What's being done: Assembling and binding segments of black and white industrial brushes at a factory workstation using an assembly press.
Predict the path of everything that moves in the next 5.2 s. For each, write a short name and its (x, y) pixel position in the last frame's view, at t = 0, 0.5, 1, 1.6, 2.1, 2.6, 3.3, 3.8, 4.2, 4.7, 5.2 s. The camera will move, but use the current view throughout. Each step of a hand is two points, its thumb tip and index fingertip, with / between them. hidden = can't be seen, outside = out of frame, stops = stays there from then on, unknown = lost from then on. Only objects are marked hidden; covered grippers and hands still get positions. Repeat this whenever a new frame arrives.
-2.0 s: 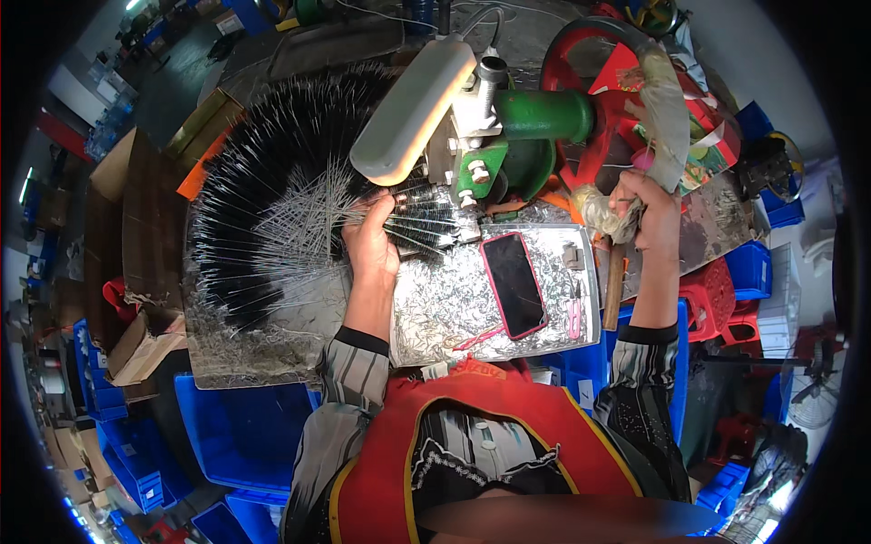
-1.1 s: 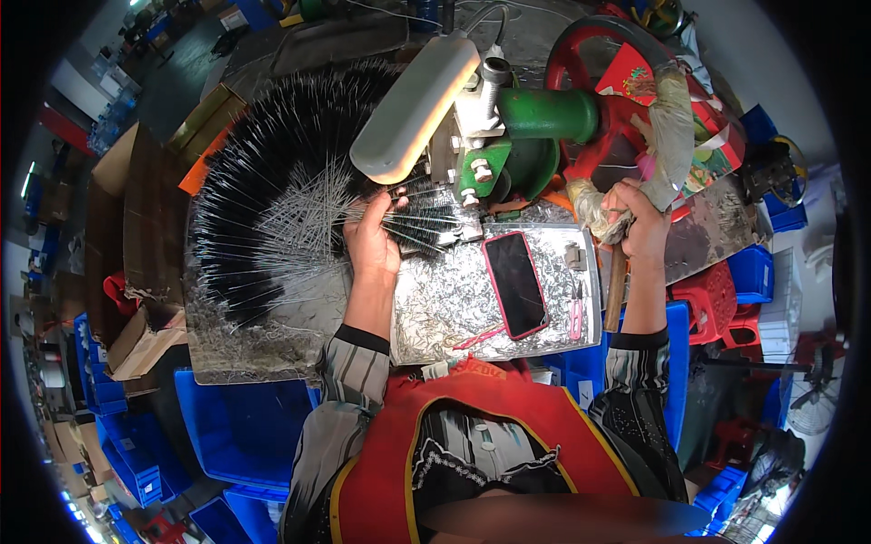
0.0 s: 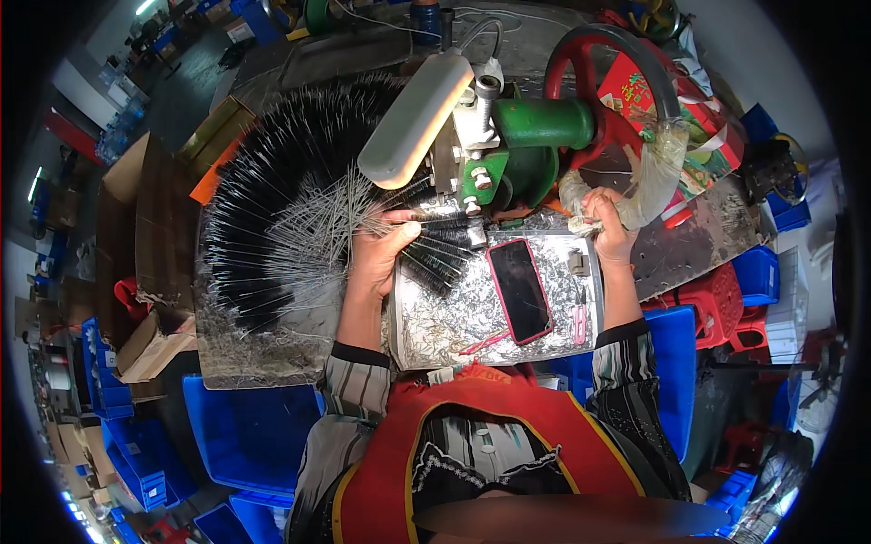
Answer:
bunch of black wire-stem brushes: (416, 245) (405, 237) (404, 230) (402, 226) (400, 226) (408, 227) (413, 227) (413, 225) (412, 235) (404, 229) (404, 225)
left hand: (416, 225)/(409, 212) (391, 217)/(381, 202) (387, 215)/(380, 202) (383, 212)/(377, 201) (383, 210)/(375, 199) (398, 208)/(386, 191) (396, 206)/(387, 196) (398, 204)/(387, 193) (408, 211)/(399, 199) (382, 208)/(375, 201) (382, 203)/(376, 196)
right hand: (601, 198)/(598, 216) (632, 173)/(635, 196) (629, 181)/(627, 184) (628, 178)/(631, 199) (628, 184)/(626, 185) (607, 200)/(604, 199) (625, 188)/(625, 199) (615, 192)/(611, 195) (620, 188)/(621, 202) (619, 190)/(616, 189) (627, 185)/(628, 207)

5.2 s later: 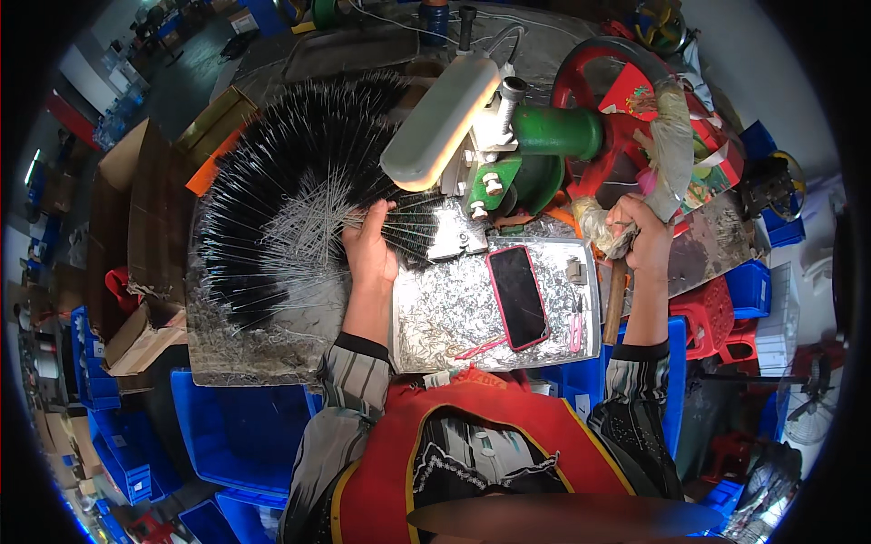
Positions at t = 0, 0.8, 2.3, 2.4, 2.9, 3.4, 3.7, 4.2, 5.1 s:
left hand: (383, 203)/(377, 195) (380, 203)/(376, 196) (401, 197)/(386, 183) (400, 197)/(386, 184) (403, 192)/(389, 180) (415, 201)/(407, 189) (408, 202)/(397, 186) stops
right hand: (629, 196)/(630, 218) (625, 199)/(621, 206) (630, 198)/(625, 197) (631, 196)/(632, 214) (633, 198)/(626, 210) (629, 194)/(631, 214) (625, 200)/(624, 217) (629, 194)/(631, 216) (607, 208)/(604, 216)

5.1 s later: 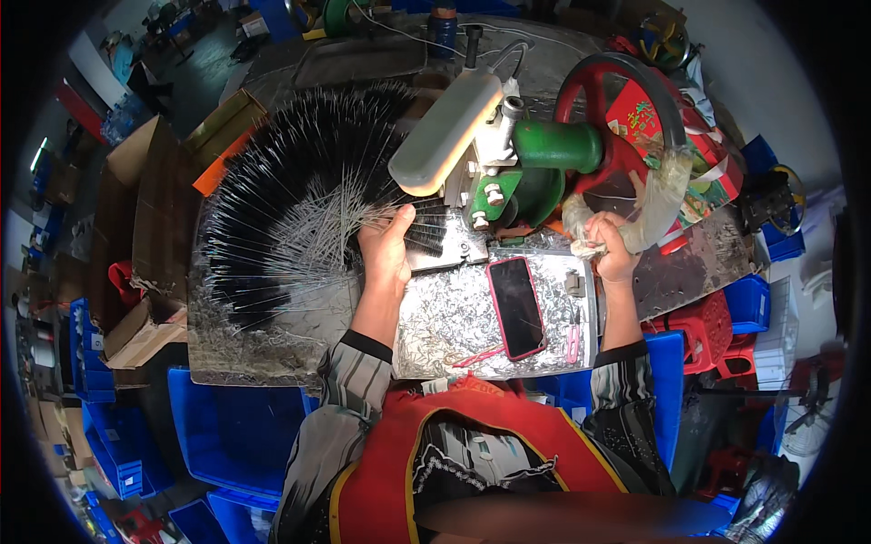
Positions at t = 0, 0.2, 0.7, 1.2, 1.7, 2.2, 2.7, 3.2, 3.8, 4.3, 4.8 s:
right hand: (606, 222)/(603, 230) (618, 216)/(613, 222) (631, 209)/(631, 232) (609, 220)/(607, 230) (629, 206)/(627, 214) (627, 210)/(628, 231) (633, 205)/(628, 212) (609, 223)/(602, 224) (624, 212)/(624, 231) (628, 208)/(629, 220) (628, 210)/(627, 215)

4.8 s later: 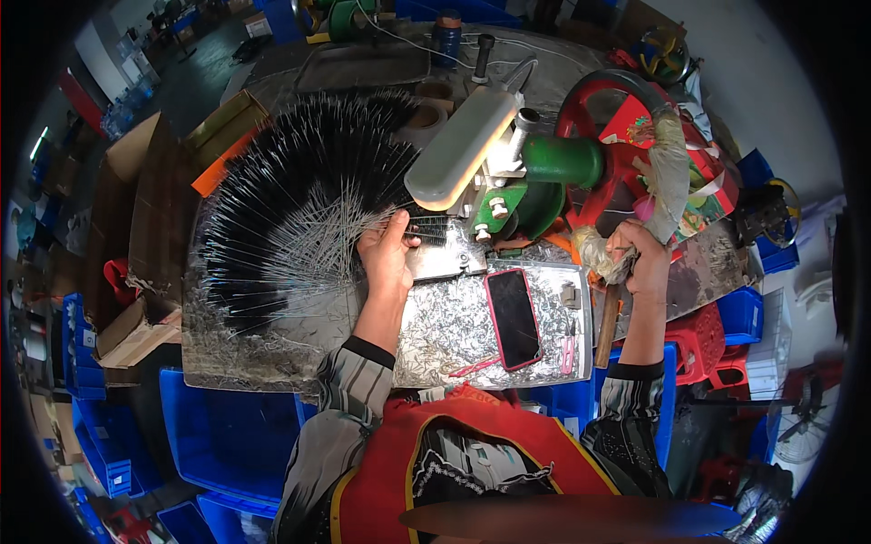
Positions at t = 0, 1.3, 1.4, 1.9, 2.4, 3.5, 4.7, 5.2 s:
bunch of black wire-stem brushes: (416, 228) (418, 230) (417, 230) (418, 229) (417, 226) (410, 219) (399, 212) (362, 202)
left hand: (403, 212)/(401, 210) (405, 213)/(402, 213) (405, 213)/(402, 213) (409, 210)/(406, 210) (407, 210)/(411, 206) (402, 206)/(406, 206) (397, 204)/(402, 201) (396, 252)/(390, 239)
right hand: (627, 224)/(626, 229) (634, 217)/(632, 239) (635, 214)/(630, 224) (612, 235)/(608, 241) (627, 224)/(627, 245) (625, 227)/(623, 248) (604, 237)/(601, 251) (602, 234)/(600, 246)

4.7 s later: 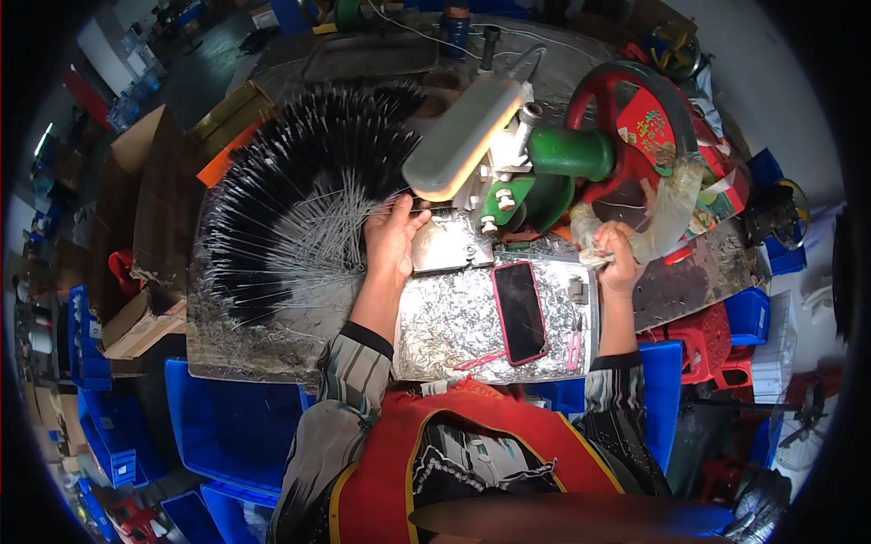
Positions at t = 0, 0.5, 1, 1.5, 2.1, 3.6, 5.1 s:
red handwheel with cloth-wrapped rim: (631, 160) (642, 169) (650, 175) (645, 171) (623, 182) (625, 165) (625, 165)
bunch of black wire-stem brushes: (406, 201) (367, 190) (327, 178) (222, 280) (189, 414) hidden (284, 404)
left hand: (404, 193)/(409, 190) (402, 241)/(395, 228) (358, 225)/(337, 180) (279, 277)/(279, 256) (225, 378)/(218, 371) (280, 323)/(287, 311) (284, 284)/(276, 280)
right hand: (614, 231)/(610, 244) (611, 227)/(609, 240) (605, 225)/(609, 217) (606, 223)/(610, 221) (625, 212)/(617, 215) (570, 271)/(575, 263) (303, 282)/(294, 273)

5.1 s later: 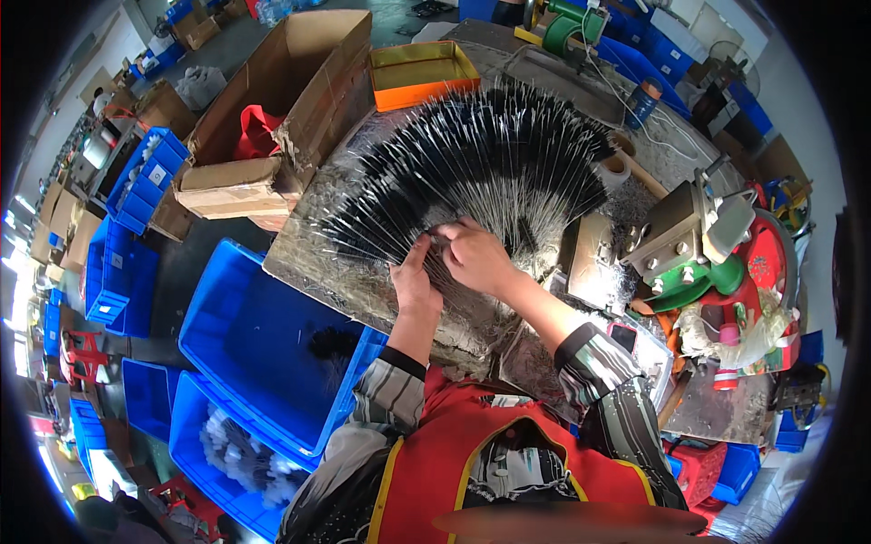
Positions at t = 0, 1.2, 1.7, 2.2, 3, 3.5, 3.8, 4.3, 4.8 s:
bunch of black wire-stem brushes: (388, 220) (404, 207) (491, 247) (467, 278) (491, 253) (479, 227) (489, 236) (427, 212) (424, 218)
single black wire-stem brush: hidden hidden hidden hidden hidden hidden hidden (670, 334) (524, 282)
left hand: (427, 239)/(418, 231) (466, 263)/(451, 235) (479, 284)/(479, 258) (489, 278)/(474, 245) (473, 285)/(461, 254) (463, 270)/(451, 242) (463, 275)/(450, 246) (465, 268)/(454, 242) (458, 282)/(455, 266)
right hand: (452, 248)/(444, 235) (525, 160)/(488, 153) (554, 231)/(572, 166) (484, 284)/(487, 266) (552, 352)/(545, 328) (534, 323)/(531, 297) (538, 286)/(547, 277) (731, 370)/(719, 341) (566, 276)/(556, 269)

